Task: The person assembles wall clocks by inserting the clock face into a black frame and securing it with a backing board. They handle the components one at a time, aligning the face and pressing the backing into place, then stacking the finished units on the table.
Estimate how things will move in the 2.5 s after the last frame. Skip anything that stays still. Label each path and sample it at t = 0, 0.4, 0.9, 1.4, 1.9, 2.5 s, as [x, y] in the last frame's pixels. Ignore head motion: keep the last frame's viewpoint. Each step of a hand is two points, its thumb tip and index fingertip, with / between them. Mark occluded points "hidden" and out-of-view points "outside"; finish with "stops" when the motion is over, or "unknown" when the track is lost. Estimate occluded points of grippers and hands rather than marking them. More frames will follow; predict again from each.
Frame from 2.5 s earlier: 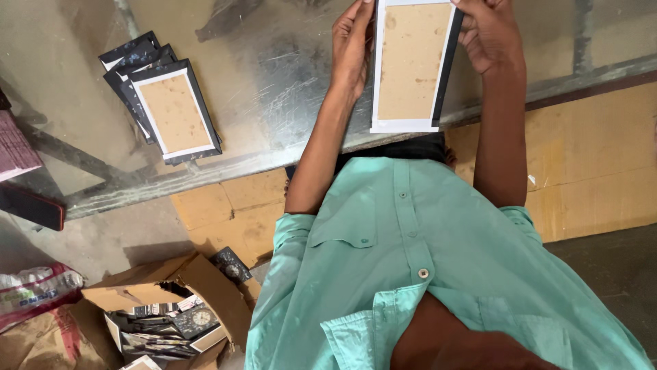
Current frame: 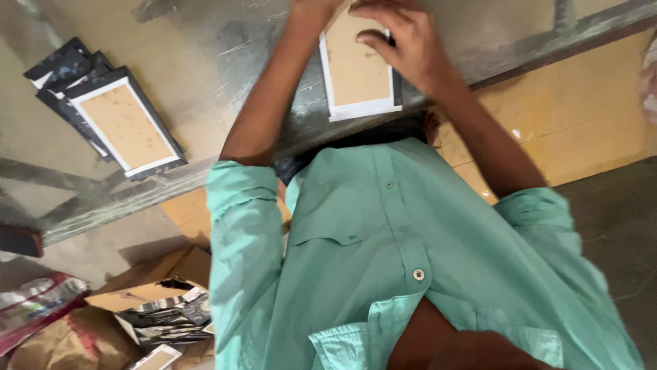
clock-print board with tan backing: [359, 57] [347, 57] [357, 45] [370, 29] [417, 24] [385, 63]
right hand: [360, 39]/[361, 14] [352, 46]/outside unknown

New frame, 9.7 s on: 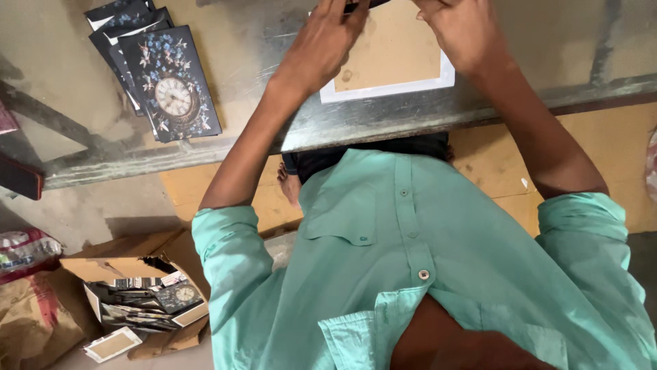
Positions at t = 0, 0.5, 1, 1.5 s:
clock-print board with tan backing and white flaps: [388, 49] [392, 57] [389, 51] [372, 50]
left hand: [341, 37]/[362, 0] [349, 63]/[374, 23] [364, 54]/[392, 4] [418, 51]/[395, 3]
right hand: [421, 13]/outside [385, 66]/[391, 4] [384, 64]/[392, 33] [411, 70]/[444, 5]

